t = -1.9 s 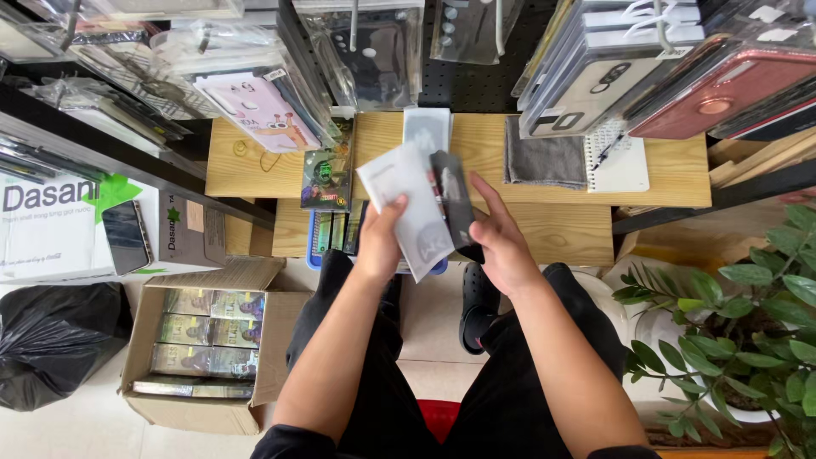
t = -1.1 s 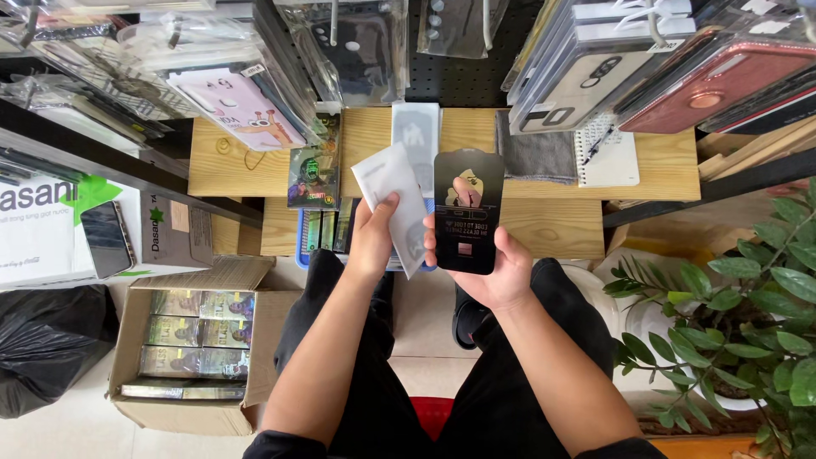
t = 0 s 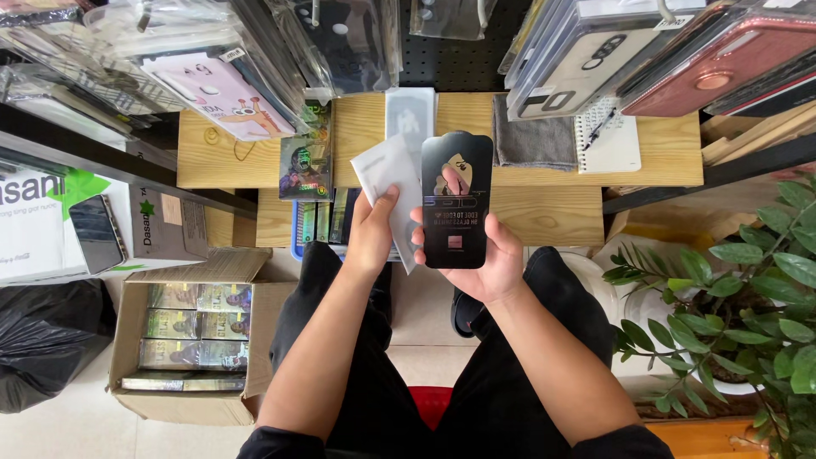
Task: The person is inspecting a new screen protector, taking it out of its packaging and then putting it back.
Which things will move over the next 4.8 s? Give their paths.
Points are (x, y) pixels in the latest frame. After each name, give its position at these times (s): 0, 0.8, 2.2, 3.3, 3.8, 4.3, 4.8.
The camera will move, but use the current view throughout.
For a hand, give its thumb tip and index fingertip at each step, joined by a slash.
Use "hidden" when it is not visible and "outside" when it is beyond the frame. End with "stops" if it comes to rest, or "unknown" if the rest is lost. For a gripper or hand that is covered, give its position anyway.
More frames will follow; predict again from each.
black glass screen protector with gorilla print: (456, 200) (453, 205) (452, 203) (452, 205) (449, 201) (435, 198) (440, 208)
left hand: (395, 185)/(405, 187) (392, 181)/(406, 189) (395, 182)/(408, 192) (396, 185)/(407, 195) (391, 182)/(405, 189) (378, 178)/(392, 174) (386, 183)/(389, 182)
right hand: (493, 217)/(445, 170) (490, 226)/(442, 174) (489, 224)/(441, 180) (487, 225)/(437, 184) (492, 206)/(432, 195) (437, 228)/(463, 169) (443, 226)/(466, 189)

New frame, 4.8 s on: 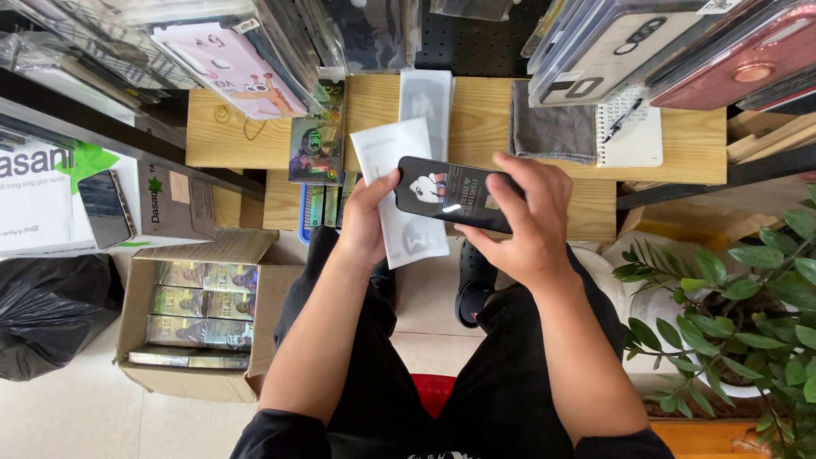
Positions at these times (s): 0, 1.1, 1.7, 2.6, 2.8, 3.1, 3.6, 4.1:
black glass screen protector with gorilla print: (455, 195) (446, 197) (468, 165) (448, 224) (459, 246) (476, 252) (579, 203) (576, 207)
white translucent sleeve: (398, 193) (389, 197) (419, 197) (433, 230) (437, 250) (448, 262) (453, 239) (458, 274)
left hand: (399, 167)/(403, 167) (397, 185)/(409, 160) (413, 179)/(427, 186) (435, 187)/(470, 198) (444, 197)/(494, 228) (454, 214)/(504, 238) (455, 211)/(450, 215) (475, 267)/(470, 261)
right hand: (457, 214)/(485, 176) (457, 213)/(496, 162) (459, 206)/(497, 158) (513, 190)/(494, 146) (523, 231)/(489, 150) (544, 247)/(503, 151) (662, 169)/(616, 110) (654, 175)/(606, 120)

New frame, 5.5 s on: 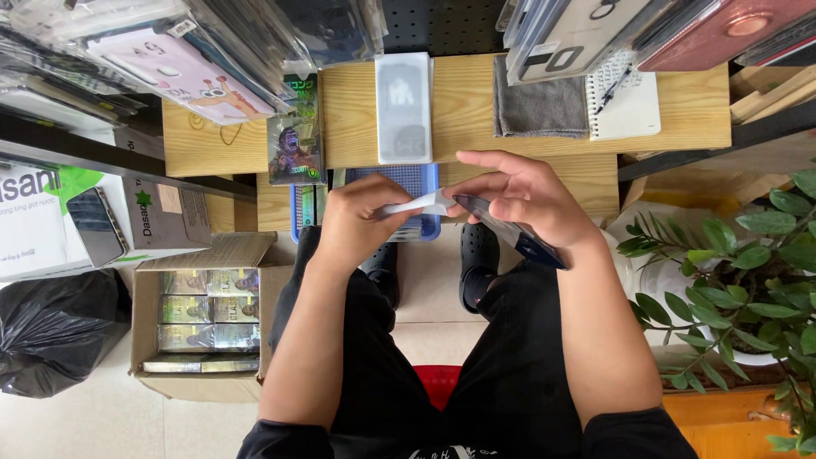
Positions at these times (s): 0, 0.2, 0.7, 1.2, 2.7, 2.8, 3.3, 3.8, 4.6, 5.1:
black glass screen protector with gorilla print: (513, 232) (514, 235) (519, 226) (573, 176) (557, 183) (554, 180) (524, 175) hidden hidden hidden
white translucent sleeve: (414, 205) (418, 209) (421, 213) (443, 251) (472, 265) (481, 273) (485, 260) (452, 236) (435, 227) (437, 192)
left hand: (414, 203)/(413, 207) (416, 209)/(418, 208) (415, 215)/(418, 209) (444, 221)/(440, 223) (470, 243)/(458, 250) (478, 252)/(472, 258) (462, 216)/(471, 234) (426, 193)/(441, 199) (419, 182)/(432, 180) (460, 226)/(412, 154)
right hand: (494, 212)/(459, 156) (487, 217)/(454, 165) (506, 198)/(469, 154) (641, 121)/(588, 92) (624, 138)/(573, 102) (625, 135)/(581, 94) (578, 144)/(547, 116) (480, 198)/(458, 180) (455, 193)/(455, 161) (457, 159)/(463, 136)

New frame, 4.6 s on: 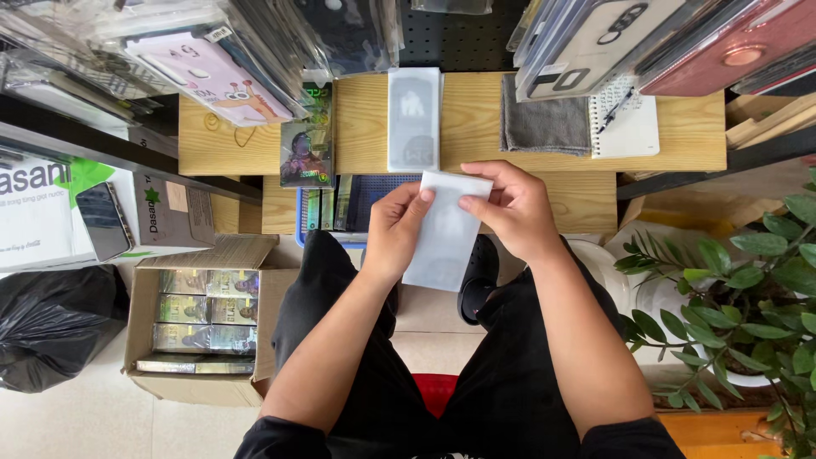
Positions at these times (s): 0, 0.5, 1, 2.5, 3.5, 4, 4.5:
white translucent sleeve: (445, 231) (448, 197) (315, 120) (301, 140) stops
white translucent sleeve: (413, 119) (413, 119) (413, 119) (407, 123) (472, 183) (456, 202) (449, 204)
left hand: (428, 189)/(441, 188) (465, 234)/(422, 163) (333, 147)/(303, 128) (401, 153)/(381, 149) (473, 202)/(468, 200) (463, 219)/(459, 213) (462, 226)/(455, 216)
right hand: (462, 202)/(463, 171) (464, 170)/(471, 148) (430, 184)/(427, 169) (436, 187)/(436, 176) (476, 171)/(478, 169) (452, 197)/(457, 199) (456, 195)/(457, 193)

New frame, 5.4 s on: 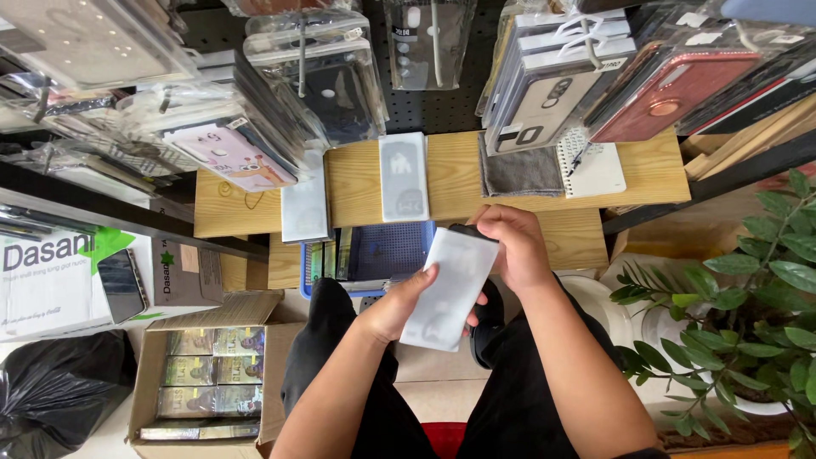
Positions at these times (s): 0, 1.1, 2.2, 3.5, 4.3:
white translucent sleeve: (449, 289) (455, 310) (451, 307) (451, 309) (459, 314)
black glass screen protector with gorilla print: (469, 232) (484, 243) (486, 239) (488, 240) (496, 240)
left hand: (440, 265)/(477, 270) (454, 291)/(495, 302) (451, 286)/(486, 290) (463, 292)/(483, 293) (473, 306)/(491, 305)
right hand: (480, 223)/(481, 233) (497, 209)/(461, 207) (504, 202)/(471, 194) (524, 192)/(471, 191) (547, 188)/(482, 186)

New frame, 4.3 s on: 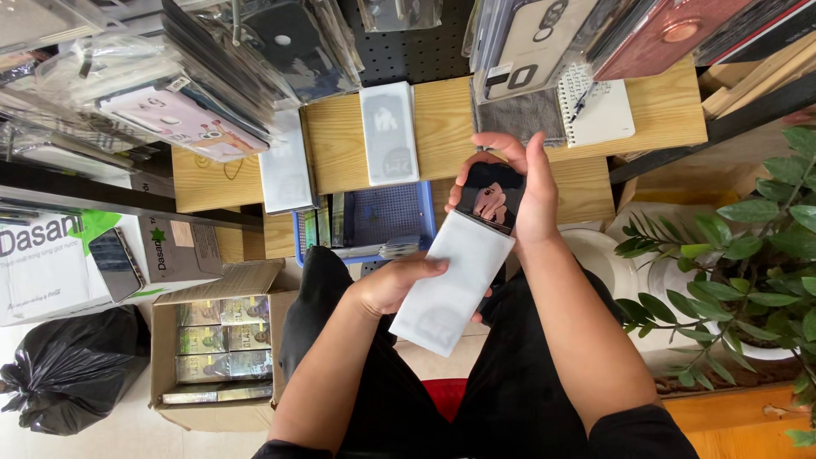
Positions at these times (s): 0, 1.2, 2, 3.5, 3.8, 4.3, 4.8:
white translucent sleeve: (451, 282) (440, 266) (402, 243) (368, 229) (402, 241) (383, 232) (355, 227)
black glass screen protector with gorilla print: (490, 200) (452, 248) (409, 235) (373, 217) (414, 235) (393, 222) (363, 212)
left hand: (465, 273)/(485, 270) (428, 213)/(487, 245) (370, 217)/(442, 215) (332, 196)/(392, 190) (387, 214)/(435, 213) (351, 201)/(406, 196) (323, 197)/(384, 184)
right hand: (545, 138)/(472, 140) (477, 157)/(431, 186) (478, 167)/(479, 192) (406, 318)/(374, 273) (430, 244)/(426, 171) (395, 289)/(366, 238) (377, 331)/(348, 287)

